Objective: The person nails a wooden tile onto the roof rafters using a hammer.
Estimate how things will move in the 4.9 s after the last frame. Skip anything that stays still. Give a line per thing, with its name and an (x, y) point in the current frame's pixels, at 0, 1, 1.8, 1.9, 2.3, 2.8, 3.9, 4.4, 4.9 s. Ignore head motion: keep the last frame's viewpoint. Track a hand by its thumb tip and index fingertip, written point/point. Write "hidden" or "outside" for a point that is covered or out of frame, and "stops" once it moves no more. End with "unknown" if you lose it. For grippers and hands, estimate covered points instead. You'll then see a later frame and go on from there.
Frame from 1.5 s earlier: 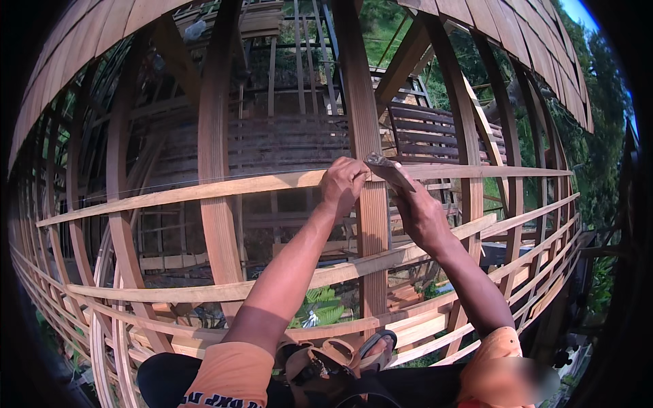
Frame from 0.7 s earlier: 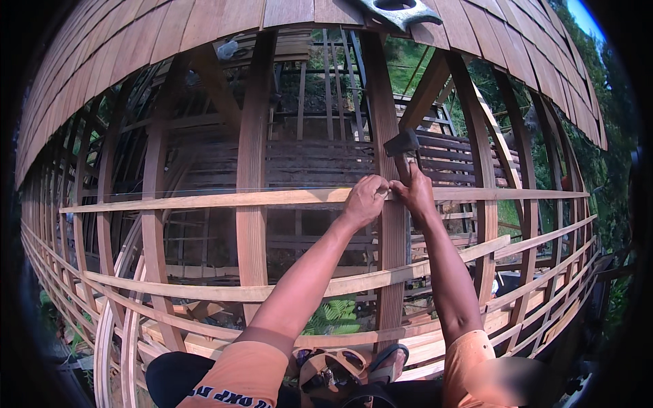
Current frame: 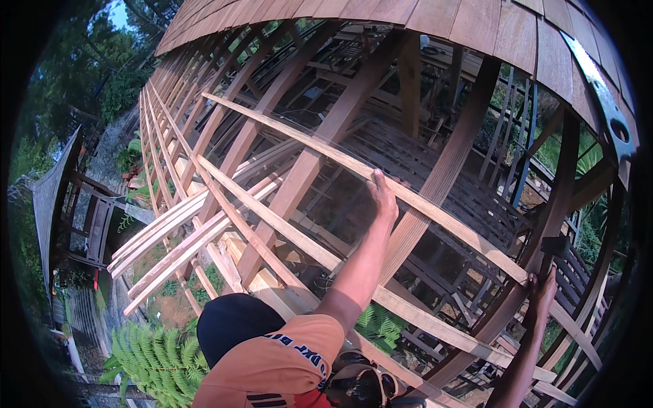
hatchet with wooden handle: (549, 257) (545, 238) (546, 251) (546, 251) (543, 246) (558, 260) (542, 281) (558, 273) (580, 276)
long pale wooden batten: (362, 170) (433, 185) (460, 202) (457, 202) (460, 198) (449, 196) hidden hidden (422, 189)
left hand: (373, 169)/(371, 174) (401, 169)/(379, 180) (399, 172)/(386, 184) (398, 172)/(383, 182) (423, 172)/(383, 170) (517, 239)/(525, 214) unknown
right hand: (535, 275)/(552, 263) (530, 261)/(541, 257) (527, 275)/(540, 269) (527, 276)/(540, 270) (527, 272)/(540, 268) (542, 285)/(553, 275) (537, 309)/(547, 294) (545, 302)/(556, 289) (558, 299)/(573, 286)

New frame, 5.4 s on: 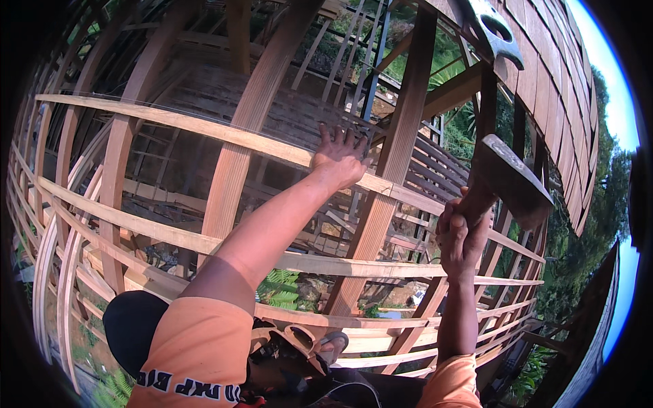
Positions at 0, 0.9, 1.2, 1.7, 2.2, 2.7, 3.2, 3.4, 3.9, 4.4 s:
hatchet with wooden handle: (498, 186) (465, 181) (411, 203) (416, 211) (365, 200) (321, 212) (305, 219) (299, 232) (359, 249) (437, 172)
long pale wooden batten: (222, 133) (220, 134) (229, 132) (220, 132) (137, 137) (137, 137) (137, 137) (137, 137) (137, 137) (196, 126)
left hand: (367, 159)/(363, 137) (368, 160)/(364, 137) (374, 165)/(371, 142) (371, 162)/(366, 137) (260, 369)/(252, 362) (275, 361)/(269, 356) (269, 360)/(264, 354) (259, 366)/(254, 360) (116, 155)/(129, 149) (104, 114)/(112, 121)
right hand: (455, 216)/(464, 192) (447, 220)/(449, 211) (408, 231)/(415, 231) (410, 243)/(415, 247) (352, 233)/(354, 225) (316, 255)/(318, 229) (303, 263)/(310, 250) (300, 276)/(309, 263) (358, 294)/(368, 278) (419, 190)/(420, 187)

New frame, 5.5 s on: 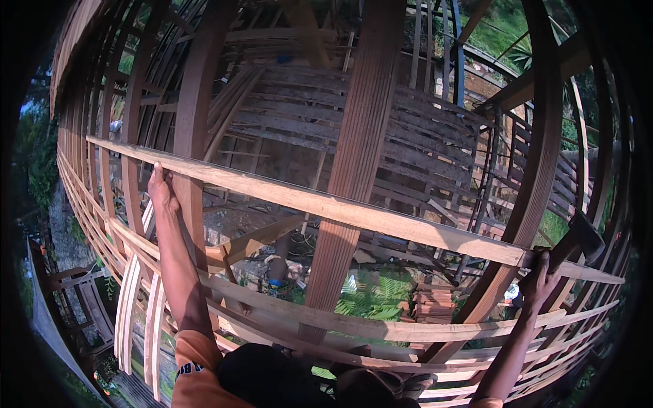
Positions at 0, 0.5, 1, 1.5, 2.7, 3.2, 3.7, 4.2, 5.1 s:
hatchet with wooden handle: (571, 245) (571, 255) (569, 258) hidden hidden hidden (575, 251) (571, 248) (568, 253)
long pale wooden batten: (291, 197) (309, 198) (348, 211) (257, 178) (266, 174) (270, 172) (279, 181) (290, 182) (280, 173)

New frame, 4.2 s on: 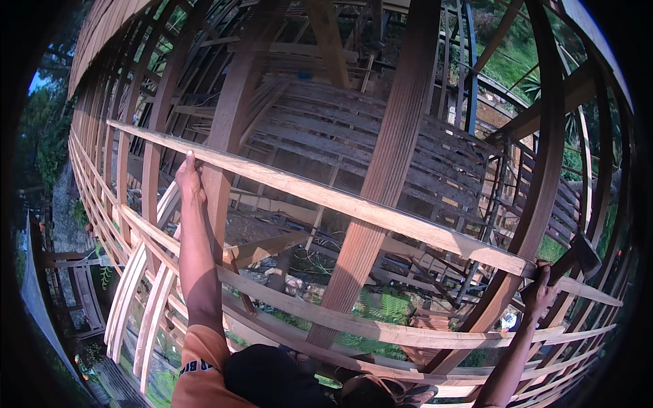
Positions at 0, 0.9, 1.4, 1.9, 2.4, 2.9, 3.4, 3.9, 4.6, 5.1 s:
hatchet with wooden handle: (571, 260) (569, 266) (572, 262) (572, 263) (571, 262) (405, 285) (210, 251) (191, 196) (197, 200) (195, 200)
red pencil: hidden hidden hidden hidden hidden hidden hidden hidden (548, 225) (407, 146)
left hand: (190, 150)/(200, 152) (192, 149)/(199, 153) (187, 151)/(192, 152) (187, 150)/(194, 150) (188, 156)/(193, 155) (309, 318)/(322, 272) (223, 235)/(227, 225) (181, 185)/(188, 178) (174, 188)/(177, 184) (196, 186)/(195, 186)
right hand: (548, 267)/(543, 266) (548, 271)/(543, 266) (547, 269)/(542, 267) (544, 270)/(540, 268) (547, 269)/(542, 267) (404, 314)/(422, 290) outside unknown

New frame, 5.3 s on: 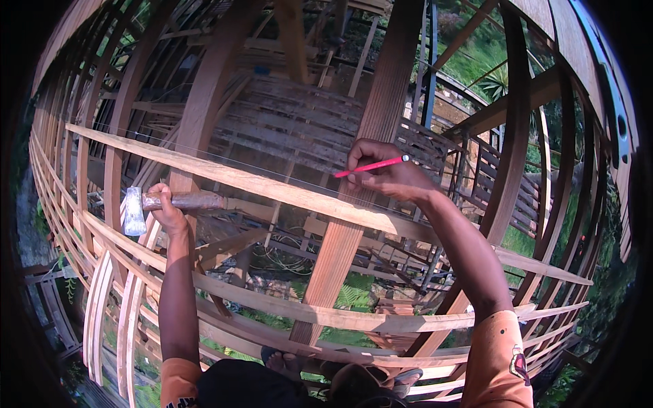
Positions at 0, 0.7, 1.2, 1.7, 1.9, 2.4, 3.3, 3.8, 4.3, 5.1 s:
hatchet with wooden handle: (163, 203) (166, 201) (172, 198) (176, 201) (180, 200) (176, 202) (187, 205) (199, 211) (201, 212) (182, 192)
red pencil: (371, 166) (373, 167) (358, 143) (213, 114) (214, 114) (212, 116) (130, 99) (126, 103) (126, 103) hidden
left hand: (164, 190)/(163, 189) (167, 188)/(165, 187) (174, 185)/(171, 184) (185, 187)/(178, 185) (188, 187)/(181, 184) (185, 189)/(180, 187) (204, 188)/(192, 183) (213, 192)/(198, 186) (212, 192)/(213, 200) (190, 176)/(185, 173)
right hand: (355, 170)/(356, 170) (361, 191)/(356, 182) (328, 173)/(328, 166) (208, 137)/(211, 131) (209, 137)/(209, 133) (208, 141)/(209, 136) (125, 117)/(129, 113) stops

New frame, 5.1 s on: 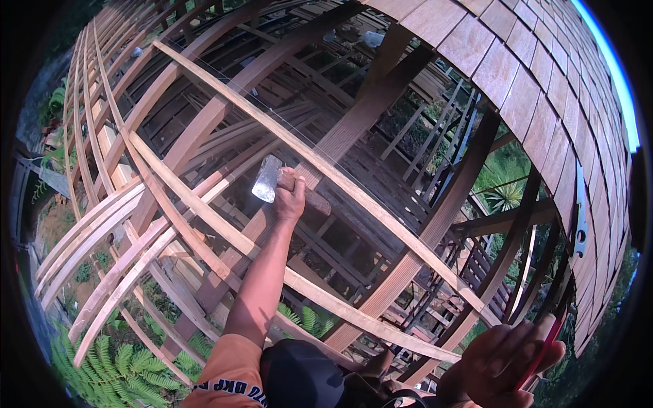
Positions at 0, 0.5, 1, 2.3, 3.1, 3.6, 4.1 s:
hatchet with wooden handle: (284, 186) (253, 197) (378, 307) (437, 285) (430, 267) (435, 270) (406, 316)
long pale wooden batten: (342, 182) (342, 182) (342, 182) (342, 182) (342, 182) (342, 182) (319, 202)
small metal nail: hidden hidden (385, 284) (413, 243) (411, 245) (409, 246) (397, 248)
left hand: (301, 178)/(294, 172) (257, 184)/(258, 181) (393, 312)/(391, 305) (422, 247)/(420, 244) (415, 251)/(419, 248) (410, 253)/(413, 246) (281, 143)/(267, 149)

